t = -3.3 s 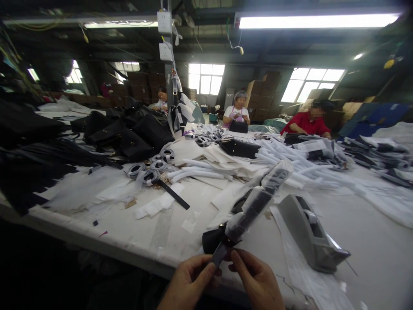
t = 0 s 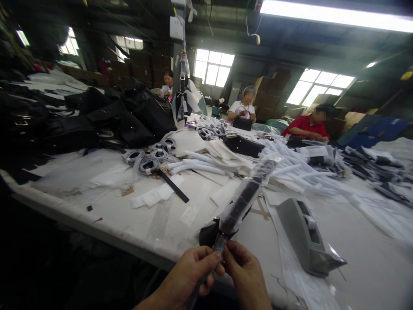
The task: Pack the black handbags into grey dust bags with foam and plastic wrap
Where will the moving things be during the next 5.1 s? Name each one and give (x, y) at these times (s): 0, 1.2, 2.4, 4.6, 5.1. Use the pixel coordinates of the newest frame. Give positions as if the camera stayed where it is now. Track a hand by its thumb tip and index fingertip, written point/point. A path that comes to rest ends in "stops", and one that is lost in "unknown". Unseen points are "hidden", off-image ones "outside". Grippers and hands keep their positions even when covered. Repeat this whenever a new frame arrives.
black handbag with wrapped handles: (237, 209) (251, 213) (278, 229) hidden hidden
coiled strap in plastic wrap: hidden hidden hidden (168, 155) (250, 143)
left hand: (223, 251)/(219, 266) (224, 254)/(223, 266) (212, 226)/(212, 229) (175, 149)/(172, 146) (231, 148)/(242, 141)
right hand: (220, 245)/(216, 247) (218, 239)/(200, 240) (298, 129)/(293, 134) unknown

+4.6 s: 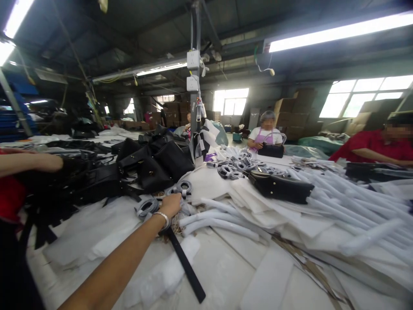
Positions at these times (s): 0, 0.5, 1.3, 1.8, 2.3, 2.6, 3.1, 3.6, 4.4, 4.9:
coiled strap in plastic wrap: (181, 208) hidden hidden hidden hidden outside outside hidden hidden hidden

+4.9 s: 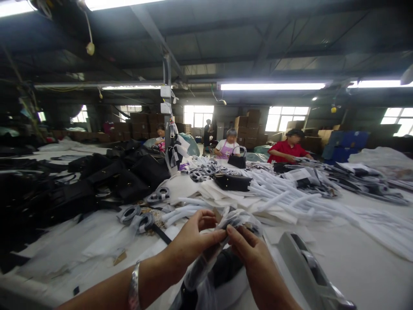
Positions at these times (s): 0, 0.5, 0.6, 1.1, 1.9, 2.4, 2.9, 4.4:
black handbag with wrapped handles: (219, 270) (220, 273) (220, 273) (227, 273) (229, 278) (238, 267) (224, 275) (229, 273)
left hand: (227, 230)/(217, 216) (230, 232)/(229, 220) (230, 232)/(229, 221) (232, 239)/(231, 226) (224, 242)/(230, 234) (229, 258)/(231, 230) (237, 242)/(231, 230) (229, 242)/(224, 231)
right hand: (231, 224)/(224, 226) (245, 230)/(234, 226) (237, 239)/(231, 228) (231, 235)/(232, 250) (230, 237)/(232, 250) (229, 242)/(225, 244) (235, 240)/(229, 252) (260, 262)/(254, 272)

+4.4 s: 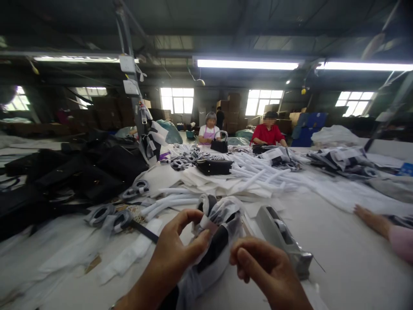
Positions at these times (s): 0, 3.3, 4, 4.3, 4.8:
brown hang tag with string: hidden (132, 195) (181, 186) (204, 215) (189, 205)
left hand: (207, 230)/(203, 219) (135, 164)/(136, 164) (161, 175)/(167, 176) (162, 222)/(163, 219) (159, 165)/(162, 182)

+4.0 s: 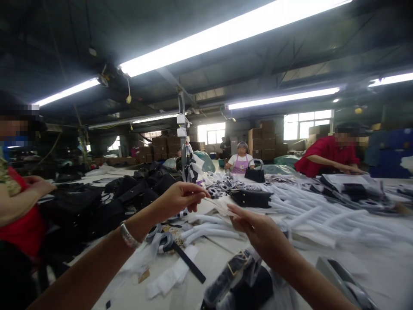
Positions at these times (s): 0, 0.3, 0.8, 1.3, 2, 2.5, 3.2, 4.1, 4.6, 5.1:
brown hang tag with string: (221, 208) (240, 234) (227, 224) (222, 238) (230, 279) outside (237, 299) (229, 306) outside (217, 309)
left hand: (208, 197)/(210, 199) (209, 232)/(208, 233) (208, 190)/(209, 202) (211, 190)/(214, 202) (243, 220)/(241, 233) (228, 248)/(228, 256) (228, 289)/(230, 289) (203, 252)/(205, 261) (217, 289)/(216, 255) (224, 292)/(229, 251)
right hand: (236, 216)/(225, 207) (243, 215)/(231, 209) (244, 223)/(230, 215) (237, 232)/(234, 232) (245, 248)/(238, 223) (263, 291)/(263, 305) (234, 284)/(232, 292) outside/(234, 294) (231, 296)/(233, 293) (229, 288)/(225, 239)

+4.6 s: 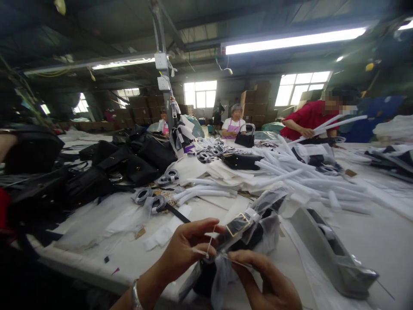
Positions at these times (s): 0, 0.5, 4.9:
brown hang tag with string: (223, 274) (222, 275) outside
left hand: (219, 252)/(216, 221) (229, 259)/(238, 222) (404, 212)/(375, 200)
right hand: (234, 258)/(236, 254) (231, 249)/(227, 205) unknown

